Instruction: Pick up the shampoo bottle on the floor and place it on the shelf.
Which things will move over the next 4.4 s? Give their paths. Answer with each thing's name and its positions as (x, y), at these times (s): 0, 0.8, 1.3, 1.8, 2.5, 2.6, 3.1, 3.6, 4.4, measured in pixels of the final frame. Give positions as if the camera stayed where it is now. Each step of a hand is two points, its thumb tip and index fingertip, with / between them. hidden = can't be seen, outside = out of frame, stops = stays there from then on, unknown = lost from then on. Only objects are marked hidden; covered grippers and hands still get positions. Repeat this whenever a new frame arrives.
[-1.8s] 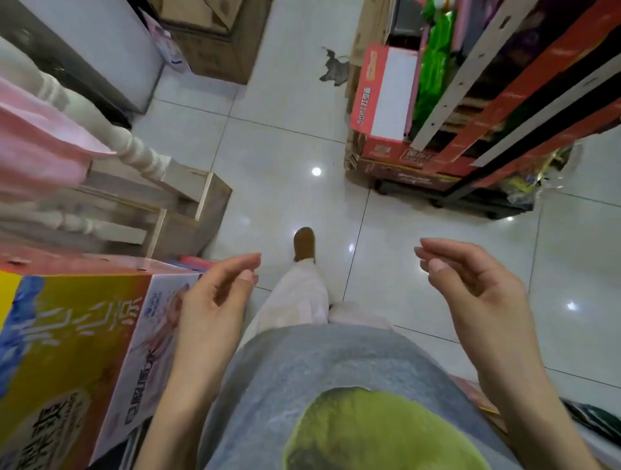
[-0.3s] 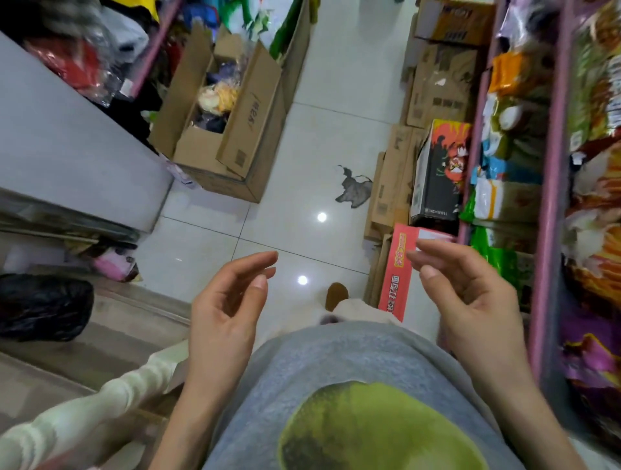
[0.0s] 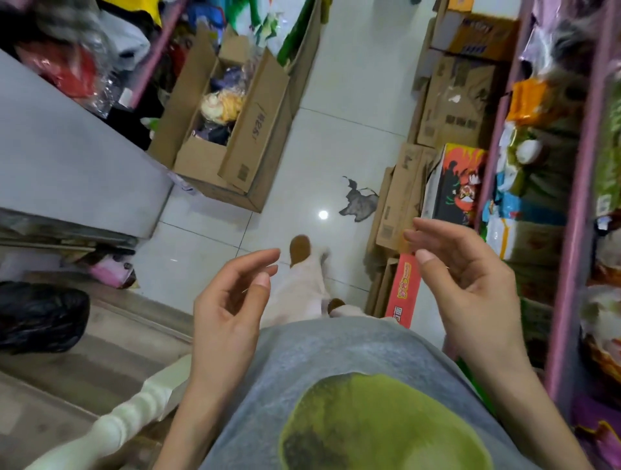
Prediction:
left hand: (267, 276)/(278, 254) outside outside outside outside outside outside outside outside
right hand: (418, 255)/(413, 226) (379, 29)/outside outside outside outside outside outside outside outside

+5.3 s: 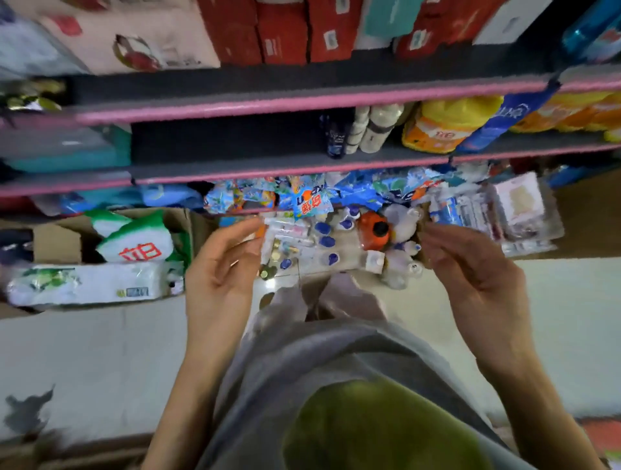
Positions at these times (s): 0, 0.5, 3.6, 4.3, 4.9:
white shampoo bottle with blue flip cap: (320, 244) (320, 244) (322, 245) (295, 229) (285, 149)
yellow-label pump shampoo bottle: (320, 261) (320, 261) (345, 233) (321, 241) (329, 244)
left hand: (260, 246)/(265, 221) (132, 316)/(129, 294) (326, 247)/(321, 241) (300, 223)/(285, 216) (293, 134)/(278, 124)
right hand: (432, 254)/(423, 231) (242, 267)/(224, 250) (350, 235)/(348, 231) (329, 227)/(332, 221) (332, 247)/(332, 228)

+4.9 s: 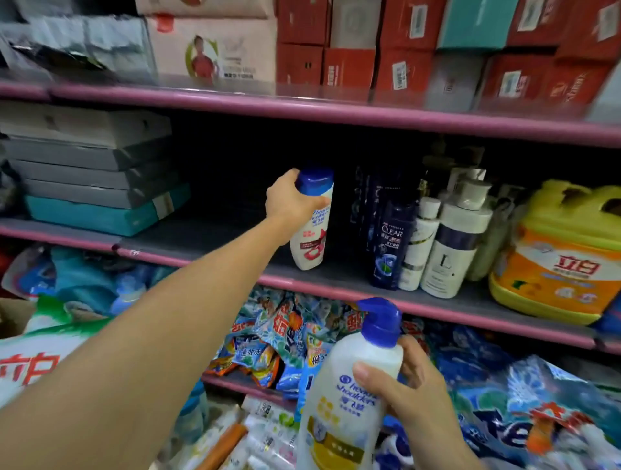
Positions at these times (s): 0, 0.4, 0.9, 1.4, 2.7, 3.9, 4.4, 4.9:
white shampoo bottle with blue flip cap: (311, 221) (313, 219) (308, 209) stops
yellow-label pump shampoo bottle: (349, 397) (343, 382) (281, 341) (144, 339) (116, 343) (191, 179) (195, 173) (195, 169)
left hand: (328, 200)/(312, 184) (326, 191)/(310, 176) (276, 268)/(300, 285) (217, 358)/(162, 298) (188, 360)/(122, 293) (212, 200)/(183, 189) (213, 193)/(185, 181) (214, 192)/(188, 181)
right hand: (356, 387)/(363, 351) (355, 358)/(361, 324) (294, 293)/(315, 283) (186, 238)/(193, 252) (93, 298)/(166, 253) (184, 162)/(198, 146) (188, 157)/(203, 144) (192, 157)/(206, 145)

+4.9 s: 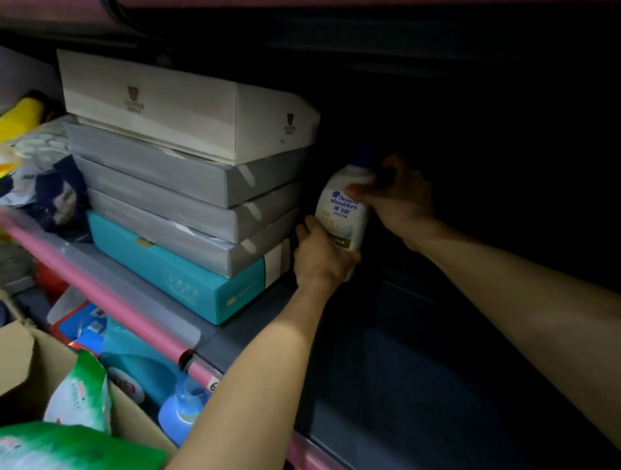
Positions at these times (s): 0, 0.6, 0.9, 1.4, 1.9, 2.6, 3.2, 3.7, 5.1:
yellow-label pump shampoo bottle: (343, 211) (343, 210) (343, 213) (339, 224) stops
left hand: (361, 252)/(319, 224) (363, 253)/(322, 226) (353, 264)/(326, 244) outside outside outside unknown
right hand: (347, 189)/(372, 170) (347, 188)/(374, 171) (374, 210)/(394, 195) outside unknown

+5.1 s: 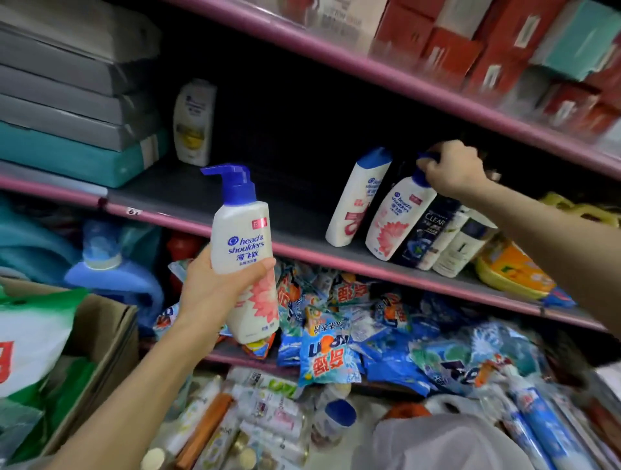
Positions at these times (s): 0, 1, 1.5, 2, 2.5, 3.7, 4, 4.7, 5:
pink-flower pump shampoo bottle: (244, 262) (264, 290) (271, 296) (256, 284) (231, 286) (187, 124) (193, 122) stops
pink-flower pump shampoo bottle: (401, 213) (404, 200) stops
left hand: (270, 266)/(251, 251) (293, 303)/(284, 281) (300, 306)/(288, 283) (283, 289)/(277, 268) (265, 282)/(257, 262) (209, 160)/(172, 137) (214, 156)/(173, 128) stops
right hand: (421, 158)/(428, 153) (255, 192)/(247, 204) (251, 192)/(249, 202) (252, 197)/(249, 207) (212, 230)/(226, 220) (181, 82)/(197, 71) (189, 82)/(201, 65) (187, 79)/(201, 58) (187, 78)/(201, 55)

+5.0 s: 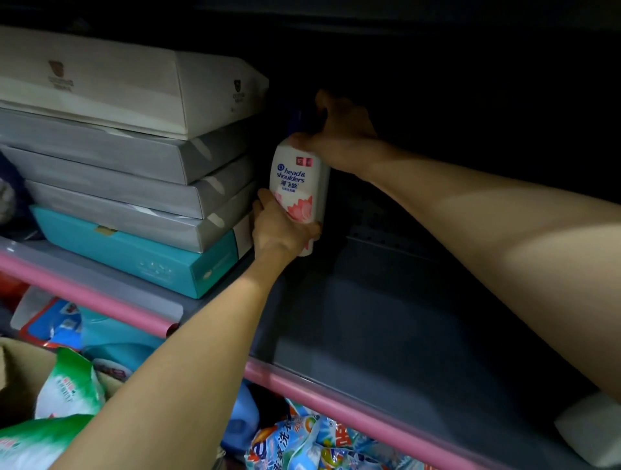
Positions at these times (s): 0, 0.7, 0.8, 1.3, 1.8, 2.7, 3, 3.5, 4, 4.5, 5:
pink-flower pump shampoo bottle: outside outside outside outside outside outside outside outside outside outside (272, 227)
left hand: (321, 227)/(278, 198) (620, 332)/outside outside outside unknown
right hand: (290, 131)/(312, 94) outside/(600, 235) outside outside unknown

